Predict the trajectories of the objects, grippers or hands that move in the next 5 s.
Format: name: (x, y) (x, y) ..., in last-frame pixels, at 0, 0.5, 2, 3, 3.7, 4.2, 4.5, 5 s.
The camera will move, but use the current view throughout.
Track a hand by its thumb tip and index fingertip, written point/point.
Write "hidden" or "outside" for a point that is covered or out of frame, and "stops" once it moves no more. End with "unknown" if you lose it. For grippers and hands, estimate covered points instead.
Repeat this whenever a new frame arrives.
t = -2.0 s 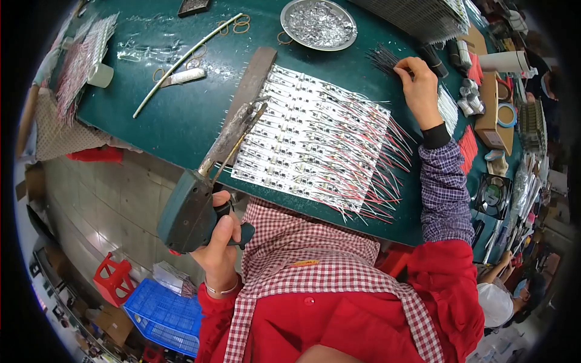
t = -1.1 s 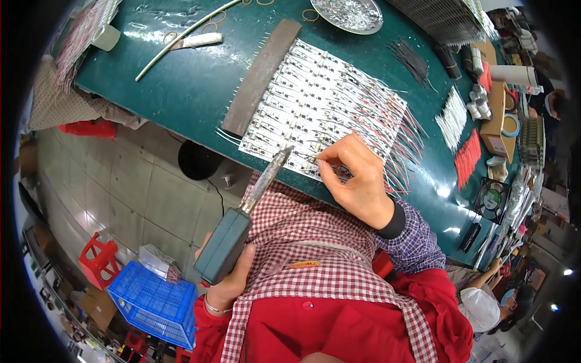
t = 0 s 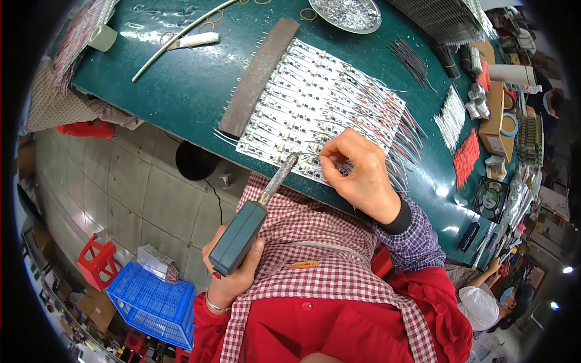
dark green soldering gun: (248, 221) (247, 221) (222, 211) (227, 223) (232, 228) (241, 232) (247, 228) (247, 228)
left hand: (259, 242)/(251, 230) (257, 242)/(249, 230) (236, 232)/(224, 212) (242, 244)/(229, 224) (249, 244)/(239, 232) (254, 249)/(246, 237) (258, 246)/(250, 234) (260, 247)/(251, 235)
right hand: (327, 159)/(328, 156) (327, 158)/(329, 155) (420, 73)/(423, 70) (412, 54)/(413, 49) (317, 175)/(300, 166) (314, 165)/(309, 160) stops

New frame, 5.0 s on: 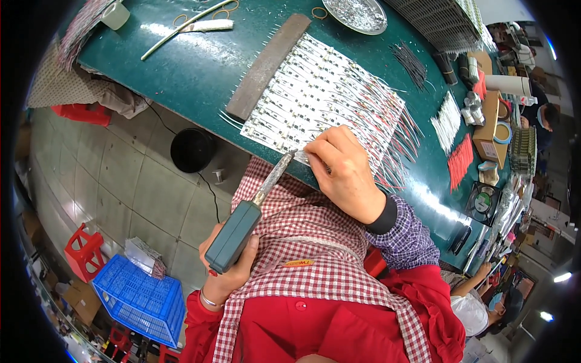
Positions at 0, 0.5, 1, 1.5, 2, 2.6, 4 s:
dark green soldering gun: (242, 219) (221, 213) (234, 171) (247, 155) (239, 148) (236, 124) (246, 111)
small bunch of white wires: hidden hidden hidden (440, 125) (422, 103) (387, 67) (351, 77)
left hand: (254, 239)/(246, 226) (234, 233)/(224, 213) (245, 195)/(236, 169) (255, 183)/(252, 155) (248, 175)/(245, 147) (245, 155)/(239, 128) (254, 144)/(246, 115)
right hand: (313, 155)/(311, 151) (316, 157)/(314, 148) (439, 131)/(442, 128) (441, 130)/(443, 128) (452, 125)/(451, 115) (402, 85)/(398, 66) (352, 85)/(359, 82)

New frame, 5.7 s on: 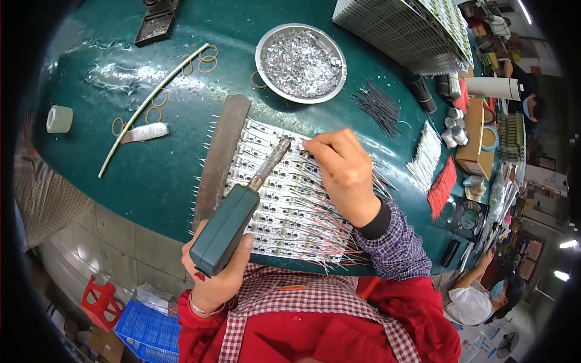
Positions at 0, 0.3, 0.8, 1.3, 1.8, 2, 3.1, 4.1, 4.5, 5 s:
dark green soldering gun: (236, 207) (242, 206) (248, 204) (235, 212) (251, 203) (251, 203) (230, 214) (231, 218) (228, 222) (240, 216)
small bunch of white wires: (301, 144) (300, 144) (300, 142) (300, 144) (300, 142) (300, 142) (300, 152) (298, 152) (300, 159) (299, 152)
left hand: (247, 238)/(236, 222) (252, 235)/(242, 220) (256, 232)/(244, 222) (247, 240)/(236, 224) (256, 232)/(247, 220) (254, 232)/(242, 221) (243, 245)/(231, 231) (242, 245)/(231, 230) (240, 247)/(228, 230) (247, 243)/(240, 231)
right hand: (318, 154)/(310, 144) (321, 158)/(308, 144) (323, 159)/(307, 143) (319, 161)/(309, 145) (318, 161)/(308, 144) (317, 159)/(309, 144) (319, 168)/(307, 153) (318, 172)/(306, 154) (316, 177)/(309, 159) (316, 172)/(307, 155)

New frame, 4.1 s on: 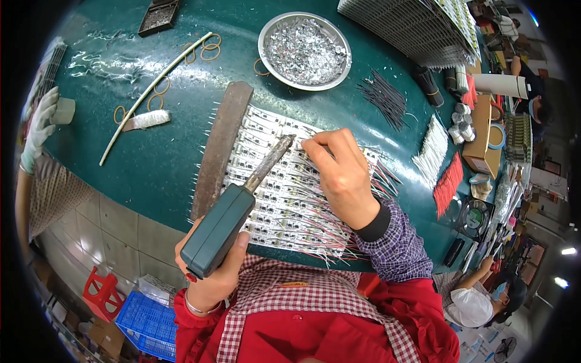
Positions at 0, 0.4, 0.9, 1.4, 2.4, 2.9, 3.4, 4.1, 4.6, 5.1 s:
dark green soldering gun: (231, 207) (228, 211) (240, 205) (241, 202) (237, 203) (243, 203) (237, 204) stops

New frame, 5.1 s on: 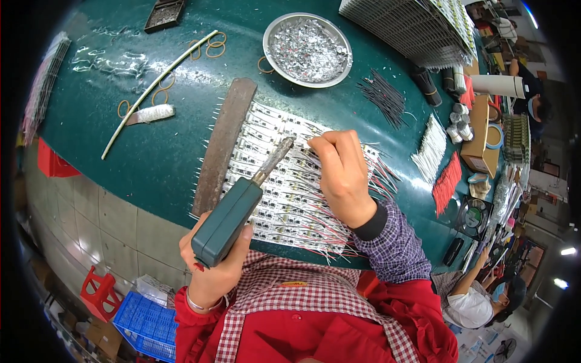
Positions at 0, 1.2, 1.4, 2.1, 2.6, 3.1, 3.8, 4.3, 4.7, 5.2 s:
dark green soldering gun: (239, 202) (233, 211) (231, 215) (237, 221) (232, 224) (227, 229) (236, 231) (228, 234) (229, 234) (237, 229)
small bunch of white wires: (307, 139) (304, 148) (304, 150) (297, 160) (297, 160) (298, 169) stops
left hand: (247, 229)/(238, 217) (241, 238)/(233, 224) (240, 241)/(230, 225) (242, 247)/(233, 234) (240, 249)/(233, 236) (237, 253)/(228, 239) (240, 255)/(234, 244) (236, 256)/(229, 244) (237, 257)/(229, 244) (241, 253)/(235, 243)

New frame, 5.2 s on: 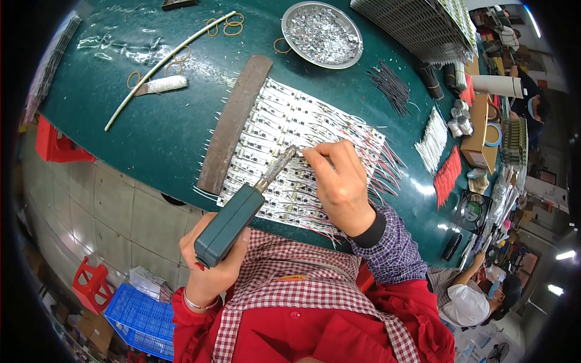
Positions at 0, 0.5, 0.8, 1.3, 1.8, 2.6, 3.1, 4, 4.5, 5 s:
dark green soldering gun: (241, 207) (234, 211) (229, 215) (235, 219) (231, 219) (228, 227) (234, 228) (231, 229) (235, 227) (230, 229)
small bunch of white wires: (302, 150) (303, 149) (301, 159) (298, 159) (298, 159) (298, 170) stops
left hand: (244, 233)/(238, 222) (241, 235)/(233, 221) (238, 240)/(229, 225) (241, 243)/(234, 231) (239, 244)/(231, 231) (236, 251)/(227, 236) (239, 252)/(232, 241) stops
right hand: (320, 170)/(310, 151) (320, 169)/(309, 150) (322, 176)/(311, 159) (320, 176)/(307, 160) (316, 176)/(306, 160) (318, 187)/(305, 171) unknown

